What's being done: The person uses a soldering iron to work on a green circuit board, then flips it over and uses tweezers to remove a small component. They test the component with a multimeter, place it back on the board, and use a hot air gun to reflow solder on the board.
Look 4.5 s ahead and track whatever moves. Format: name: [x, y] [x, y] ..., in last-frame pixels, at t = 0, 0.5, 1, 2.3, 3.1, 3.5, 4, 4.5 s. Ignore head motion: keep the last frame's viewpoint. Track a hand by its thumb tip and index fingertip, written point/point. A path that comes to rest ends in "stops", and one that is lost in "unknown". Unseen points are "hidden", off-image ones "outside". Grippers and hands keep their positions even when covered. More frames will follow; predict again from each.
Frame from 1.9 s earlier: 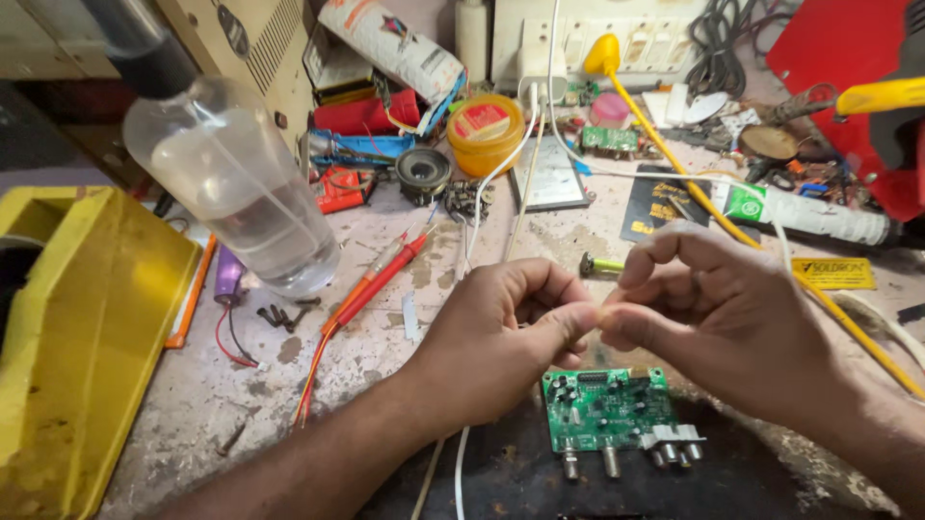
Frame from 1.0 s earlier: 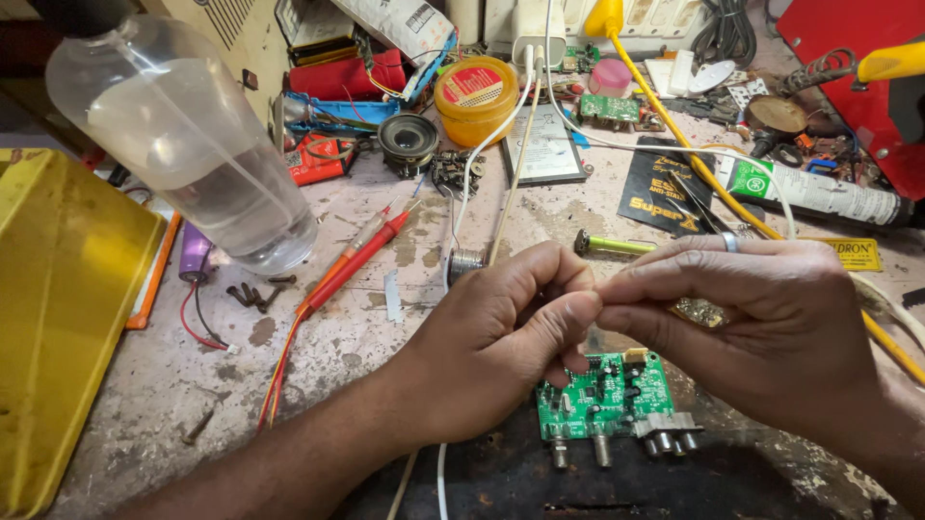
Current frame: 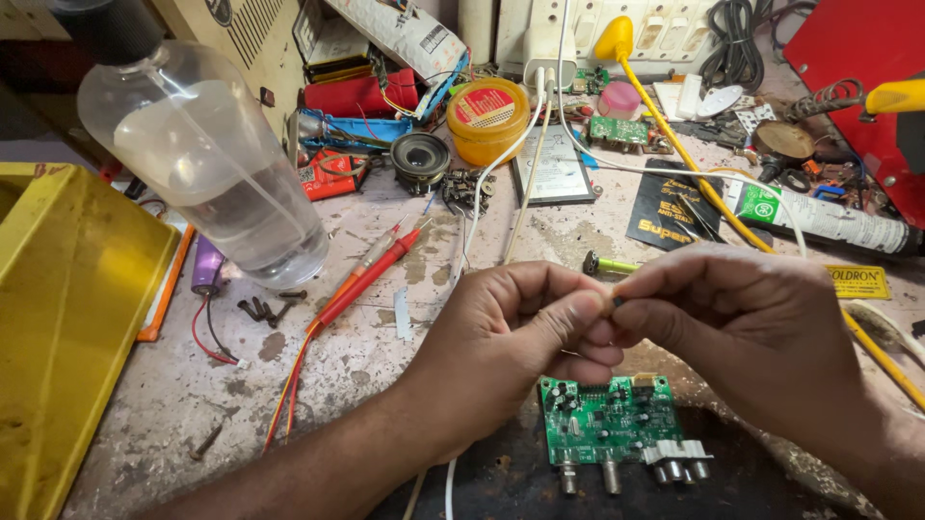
green circuit board with metal connectors: [611, 420] [611, 420] [611, 420] [613, 423] [618, 426] [623, 420] [636, 429] [636, 429]
black tweezers: [704, 224] [704, 224] [704, 224] [704, 224] [704, 224] [704, 224] [745, 211] [743, 345]
tiny black electronic component: [617, 302] [605, 309] [599, 313] hidden [619, 400] hidden hidden hidden
left hand: [590, 302]/[609, 310] [590, 303]/[606, 315] [584, 298]/[604, 316] outside/[611, 360] outside/[607, 343] outside/[599, 349] [651, 403]/[607, 300] [662, 408]/[671, 287]
right hand: [638, 316]/[625, 296] [628, 329]/[623, 311] [622, 329]/[609, 304] [635, 443]/[634, 427] [633, 429]/[637, 396] [720, 273]/[742, 268] [749, 246]/[757, 225] [681, 383]/[658, 318]

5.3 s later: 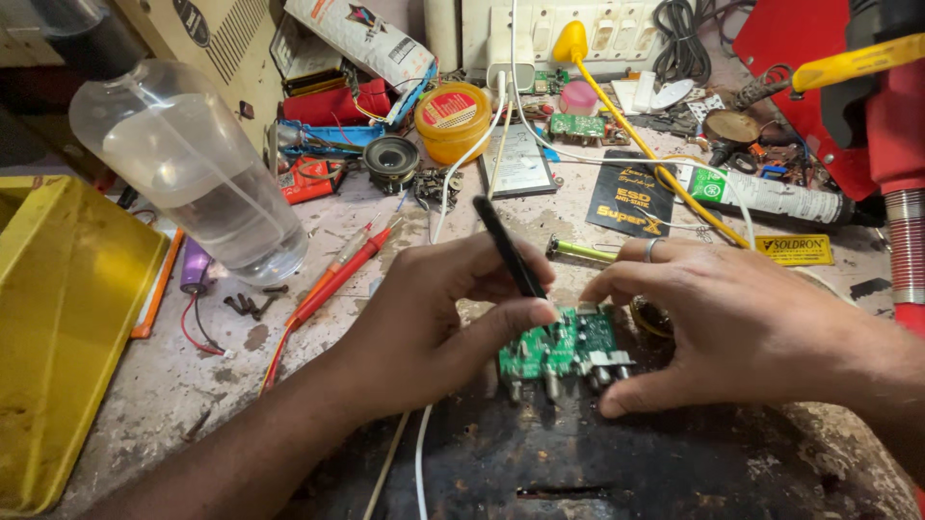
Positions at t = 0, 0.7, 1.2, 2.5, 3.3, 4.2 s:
left hand: [544, 320]/[541, 283] [534, 302]/[532, 284] [534, 301]/[532, 281] [539, 309]/[533, 285] stops
right hand: [610, 411]/[591, 300] [586, 397]/[590, 293] stops

